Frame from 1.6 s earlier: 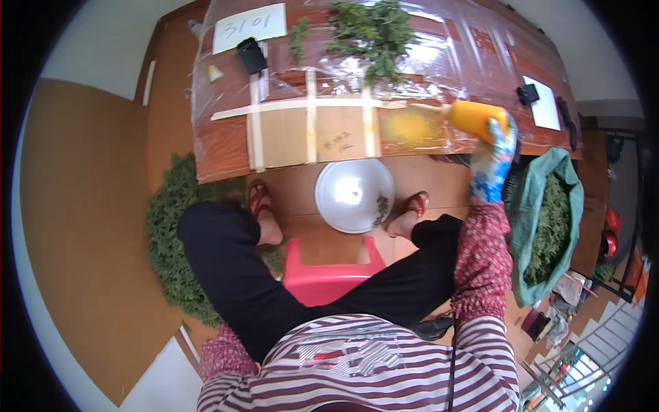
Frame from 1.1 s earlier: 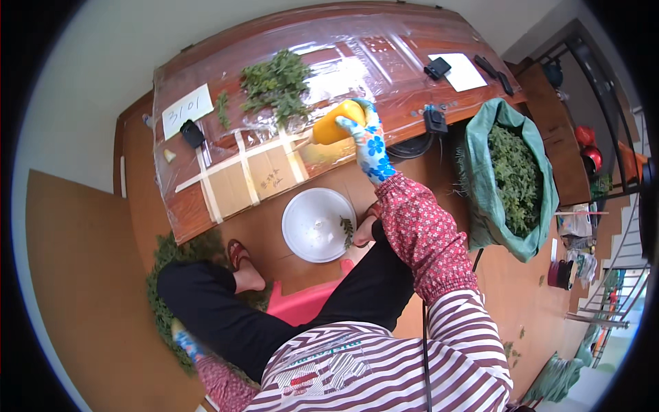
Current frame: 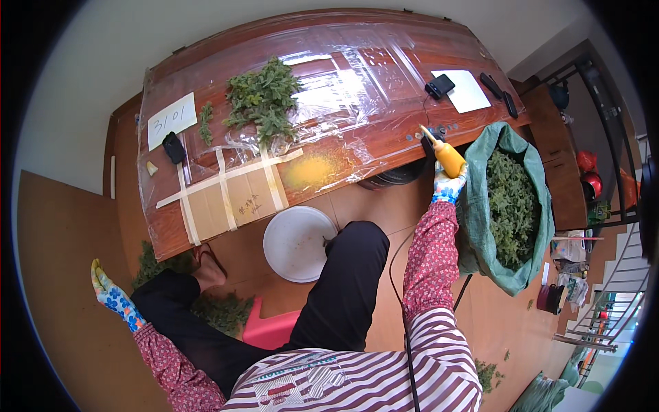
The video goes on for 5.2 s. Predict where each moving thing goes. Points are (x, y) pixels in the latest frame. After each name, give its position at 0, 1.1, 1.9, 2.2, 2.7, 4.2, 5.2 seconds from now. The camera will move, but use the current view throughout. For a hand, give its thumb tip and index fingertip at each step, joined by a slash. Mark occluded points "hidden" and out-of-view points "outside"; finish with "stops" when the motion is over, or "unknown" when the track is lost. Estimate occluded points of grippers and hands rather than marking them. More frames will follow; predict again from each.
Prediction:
yellow squeeze bottle with long nozzle: (448, 158) (342, 158) (207, 215) (209, 217) (221, 215) (376, 124) (372, 149)
black stapler-like clip: (174, 148) (174, 148) (174, 148) (174, 148) (174, 148) (174, 148) (239, 151)
small black device with cable: (431, 140) (431, 140) (417, 116) (409, 114) (411, 120) stops
left hand: (98, 270)/(94, 262) (333, 164)/(331, 145) (202, 221)/(196, 203) (201, 222)/(196, 204) (219, 221)/(207, 201) (224, 181)/(206, 169) (238, 172)/(225, 147)
right hand: (466, 164)/(457, 156) (363, 165)/(357, 148) (407, 123)/(435, 115) (401, 119)/(429, 114) (423, 151)/(441, 140) (407, 133)/(385, 122) (400, 152)/(382, 146)

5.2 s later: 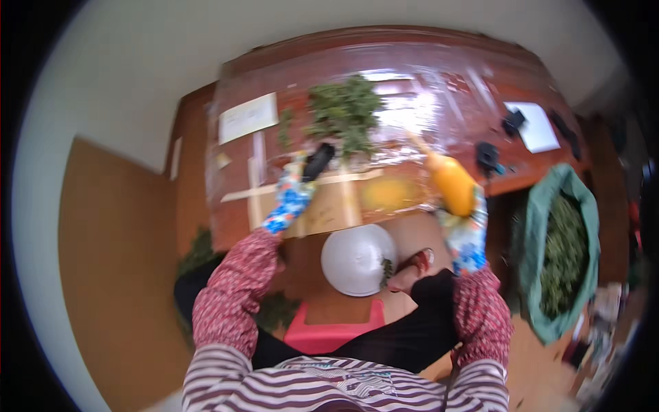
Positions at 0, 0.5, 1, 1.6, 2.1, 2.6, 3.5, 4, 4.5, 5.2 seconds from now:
yellow squeeze bottle with long nozzle: (452, 183) (479, 184) (476, 175) (445, 178) (439, 157) (441, 157) (455, 149) (453, 149) (438, 152) (351, 188)
black stapler-like clip: (318, 162) (409, 131) (449, 99) stops
small green leafy sprig: (284, 135) (284, 135) (284, 135) (284, 135) (284, 135) (307, 208) (301, 209) (302, 210) (302, 210) (309, 204)
left hand: (314, 181)/(303, 154) (399, 143)/(390, 118) (366, 195)/(366, 171) (354, 149)/(350, 130) (283, 143)/(275, 136) (296, 214)/(295, 204) (290, 213)/(290, 197) (287, 245)/(282, 232) (324, 247)/(317, 231) (331, 235)/(314, 208)
right hand: (478, 191)/(462, 181) (493, 198)/(481, 183) (493, 191)/(482, 174) (471, 174)/(451, 162) (468, 159)/(452, 147) (460, 157)/(455, 148) (477, 150)/(471, 135) (473, 153)/(466, 139) (461, 148)/(448, 137) (355, 194)/(367, 158)

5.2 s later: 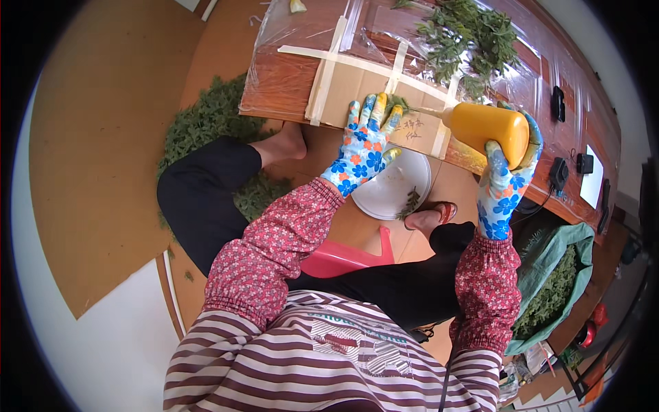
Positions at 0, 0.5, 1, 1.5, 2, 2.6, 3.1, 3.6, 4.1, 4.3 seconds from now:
yellow squeeze bottle with long nozzle: (488, 130) (488, 127) (488, 125) (465, 119) (452, 114) (464, 119) (463, 115) (474, 118) (488, 116) (475, 115)
right hand: (493, 141)/(521, 116) (496, 140)/(523, 109) (492, 137)/(520, 111) (459, 129)/(497, 100) (446, 124)/(484, 95) (468, 125)/(496, 102) (466, 121)/(496, 99) (477, 120)/(503, 102) (495, 117)/(517, 103) (480, 119)/(507, 99)

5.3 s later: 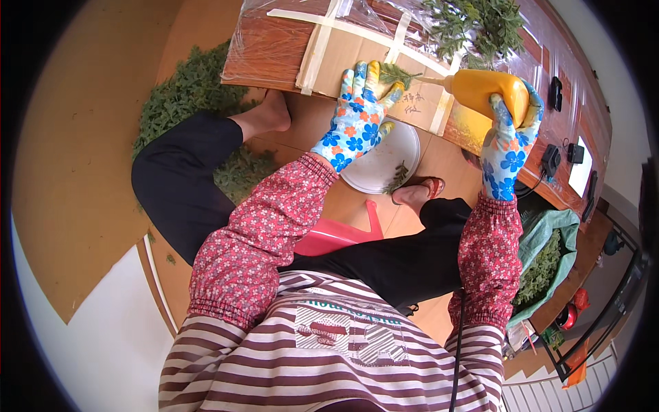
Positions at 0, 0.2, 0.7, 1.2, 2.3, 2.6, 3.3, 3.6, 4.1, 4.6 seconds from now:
yellow squeeze bottle with long nozzle: (489, 94) (494, 95) (479, 91) (494, 95) (497, 90) (531, 106) (563, 187) (549, 160) (498, 129) (558, 158)
small green leafy sprig: (396, 74) (396, 74) (397, 74) (397, 74) (396, 75) (396, 74) (347, 156) (341, 167) stops
right hand: (496, 96)/(517, 84) (501, 96)/(521, 86) (490, 95)/(512, 80) (501, 96)/(524, 87) (509, 91)/(527, 83) (539, 118)/(554, 108) (571, 199)/(579, 200) (557, 166)/(566, 163) (491, 137)/(517, 122) (567, 167)/(575, 163)

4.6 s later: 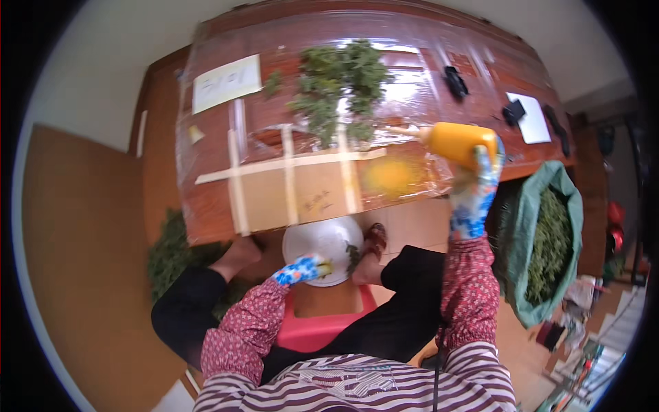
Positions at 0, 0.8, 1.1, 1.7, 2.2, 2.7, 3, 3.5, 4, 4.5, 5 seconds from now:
yellow squeeze bottle with long nozzle: (460, 144) (460, 137) (451, 136) (437, 138) (413, 146) (407, 147) (405, 147) (406, 149) (396, 155) (353, 163) (335, 158)
small green leafy sprig: (272, 83) (252, 90) (287, 188) (293, 192) (297, 195) (294, 198) (300, 187) (308, 186) (303, 182) stops
left hand: (308, 268)/(313, 264) (240, 113)/(239, 111) (263, 197)/(264, 189) (295, 179)/(292, 172) (260, 187)/(260, 177) (277, 196)/(277, 184) (267, 199)/(254, 180) (302, 186)/(294, 169) (294, 211)/(294, 189) (308, 215)/(297, 187) (310, 216)/(301, 189)
right hand: (473, 145)/(482, 129) (481, 141)/(485, 126) (475, 138)/(478, 122) (460, 136)/(467, 121) (432, 143)/(439, 120) (423, 144)/(432, 120) (424, 143)/(430, 120) (424, 146)/(432, 122) (413, 153)/(422, 125) (361, 164)/(374, 124) (342, 154)/(352, 119)

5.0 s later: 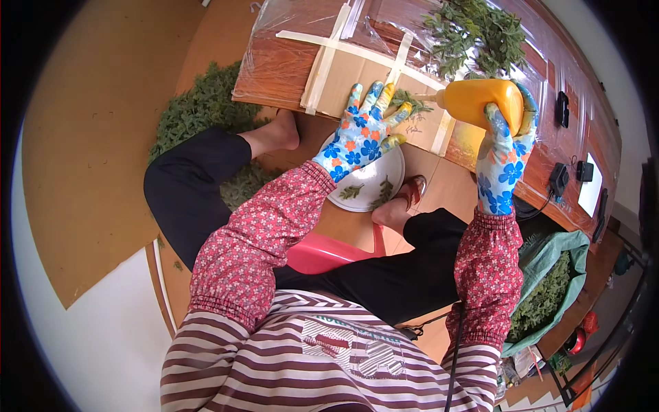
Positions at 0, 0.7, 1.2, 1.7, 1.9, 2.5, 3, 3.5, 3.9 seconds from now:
yellow squeeze bottle with long nozzle: (482, 104) (488, 107) (497, 113) (498, 113) (501, 114) (509, 116) (522, 117) (528, 129) (535, 140)
small green leafy sprig: (410, 103) (410, 102) (411, 101) (408, 100) (408, 100) (408, 100) (409, 98) (359, 151) (368, 133)
left hand: (401, 137)/(408, 108) (399, 137)/(407, 109) (399, 137)/(407, 109) (399, 136)/(406, 107) (399, 136)/(406, 107) (399, 136)/(406, 107) (388, 115)/(401, 103) (348, 175)/(354, 166) (342, 169)/(351, 167)
right hand: (495, 106)/(514, 87) (499, 107)/(518, 91) (507, 113)/(527, 99) (510, 114)/(527, 99) (514, 117)/(530, 103) (518, 121)/(534, 106) (528, 126)/(544, 109) (539, 136)/(552, 122) (554, 148)/(561, 138)

